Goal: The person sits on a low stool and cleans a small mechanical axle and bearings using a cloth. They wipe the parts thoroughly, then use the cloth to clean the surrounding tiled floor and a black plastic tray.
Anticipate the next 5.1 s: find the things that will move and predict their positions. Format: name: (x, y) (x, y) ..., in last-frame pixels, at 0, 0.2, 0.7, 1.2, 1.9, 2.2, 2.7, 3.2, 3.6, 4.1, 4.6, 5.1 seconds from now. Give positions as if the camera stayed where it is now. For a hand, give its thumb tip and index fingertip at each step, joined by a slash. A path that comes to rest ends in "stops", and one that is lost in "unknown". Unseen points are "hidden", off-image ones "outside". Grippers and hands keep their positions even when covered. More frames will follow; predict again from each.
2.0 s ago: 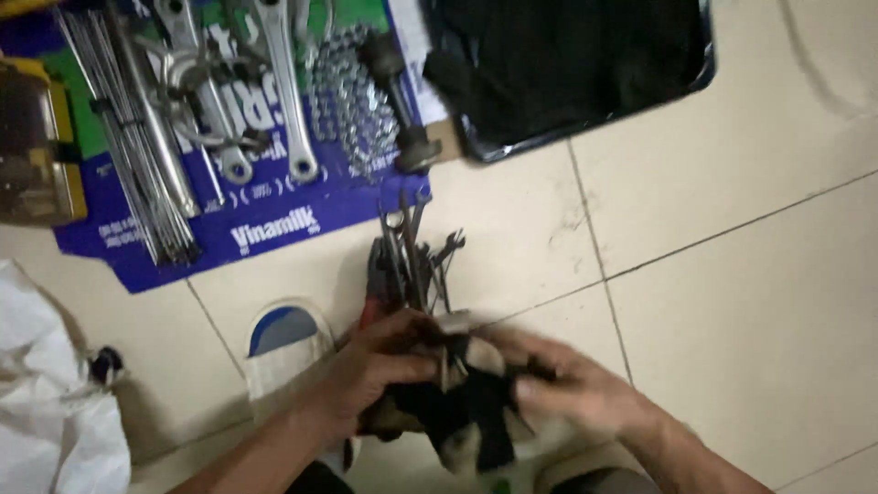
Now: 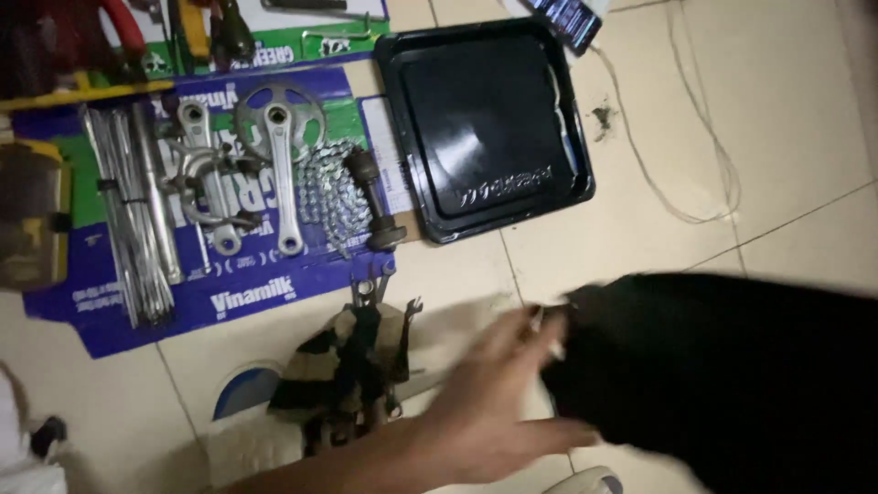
black cloth: hidden (639, 416) (515, 414) (456, 407) (481, 283) (480, 338) (470, 351) (561, 235) (428, 420) (536, 330) (609, 232) (552, 313)
black plastic tray: (487, 128) (487, 128) (487, 128) (487, 128) (487, 128) (487, 128) (487, 128) (487, 128) (487, 128) (487, 128) (487, 128) (517, 132)
thin dark hex key: (436, 328) (436, 328) (436, 328) hidden hidden hidden (449, 266) (443, 275) (449, 300) stops
left hand: (587, 433)/(573, 334) (547, 458)/(561, 452) (488, 423)/(494, 436) (433, 380)/(429, 356) (435, 281)/(445, 265) (450, 257)/(460, 229) (434, 275)/(427, 267) (436, 280)/(425, 267) (431, 315)/(434, 297) (430, 339)/(412, 345) (464, 238)/(436, 251) (456, 219)/(440, 222)

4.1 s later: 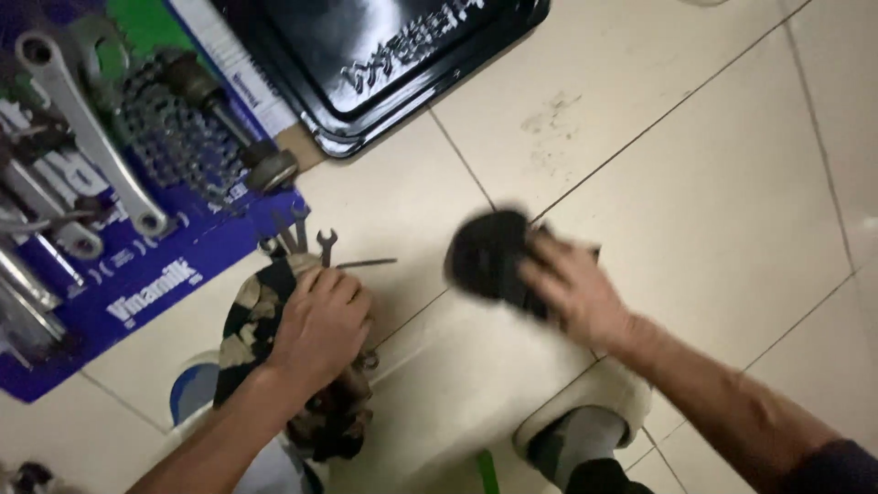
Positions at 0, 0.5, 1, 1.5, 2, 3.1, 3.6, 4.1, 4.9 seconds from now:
black cloth: (505, 261) (572, 101) (522, 232) (623, 136) (473, 190) (351, 41) outside (511, 12) outside
black plastic tray: (384, 55) (384, 55) outside outside outside outside outside outside outside
left hand: (381, 309)/(363, 321) (363, 186)/(353, 204) (364, 153)/(353, 161) (345, 145)/(335, 156) (292, 157)/(299, 160) (54, 174)/(77, 171) (41, 215)/(75, 237) (185, 197)/(208, 201) (325, 188)/(339, 199)
right hand: (538, 284)/(510, 260) (597, 142)/(581, 96) (548, 249)/(526, 221) (614, 160)/(634, 124) (502, 205)/(496, 177) (390, 67)/(357, 3) outside (536, 41)/outside outside

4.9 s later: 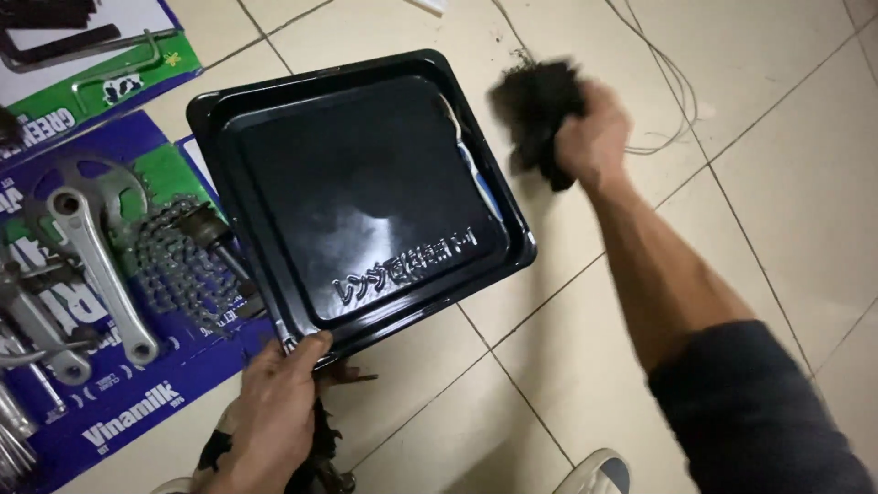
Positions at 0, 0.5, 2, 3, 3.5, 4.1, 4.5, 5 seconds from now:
black cloth: (539, 113) (563, 365) (349, 404) (315, 396) (486, 368) (510, 335) (465, 449) (689, 370)
beige and black striped rag: (268, 446) (268, 446) (268, 446) outside outside outside stops
black plastic tray: (359, 203) (385, 209) (381, 216) stops
left hand: (317, 341)/(329, 347) (349, 345)/(348, 353) outside/(307, 454) outside/(314, 467) outside/(301, 473) outside/(300, 480) outside/(300, 475) outside/(310, 463)
right hand: (580, 129)/(571, 95) (587, 406)/(582, 361) (399, 441)/(362, 394) (335, 416)/(311, 376) (503, 388)/(494, 350) (535, 362)/(523, 333) (499, 466)/(478, 437) (713, 399)/(720, 374)

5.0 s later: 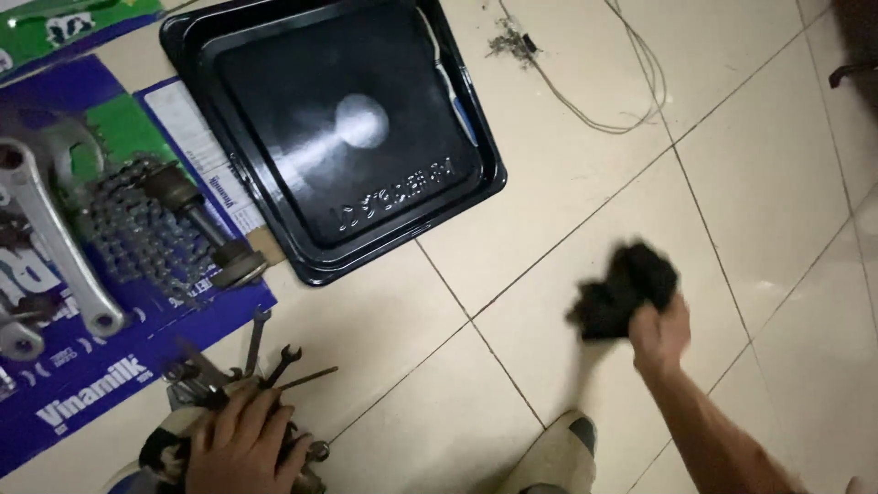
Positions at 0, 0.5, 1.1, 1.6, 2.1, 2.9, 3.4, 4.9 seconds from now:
black cloth: (624, 291) (565, 177) (573, 219) (651, 325) (552, 166) (460, 349) stops
beige and black striped rag: (199, 446) (199, 446) (199, 446) (199, 446) (188, 459) outside outside (320, 456)
wooden-handled metal file: hidden hidden hidden hidden hidden (233, 382) (233, 382) (264, 397)
left hand: (309, 445)/(287, 413) (294, 449)/(281, 421) (294, 451)/(277, 419) (303, 457)/(287, 424) (277, 448)/(280, 429) (245, 492)/(255, 429) (234, 453)/(249, 434) (296, 457)/(262, 460)
right hand: (645, 312)/(650, 292) (592, 177)/(589, 156) (577, 224)/(582, 215) (673, 317)/(673, 319) (586, 182)/(591, 150) outside/(313, 404) (358, 409)/(345, 410) (396, 435)/(401, 403)

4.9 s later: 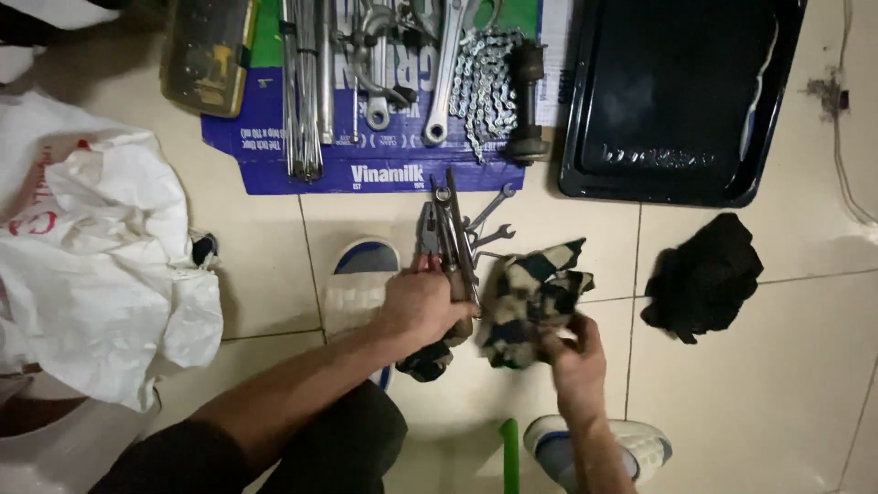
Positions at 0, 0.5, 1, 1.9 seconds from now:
beige and black striped rag: (532, 302) (527, 304) (495, 330) (457, 340)
wooden-handled metal file: (461, 254) (462, 250) (472, 227) (451, 229)
left hand: (469, 306)/(438, 295) (467, 292)/(439, 281) (474, 284)/(470, 288) (462, 277)/(470, 288)
right hand: (550, 339)/(565, 319) (536, 316)/(538, 299) (523, 340)/(521, 326) (464, 337)/(462, 309)

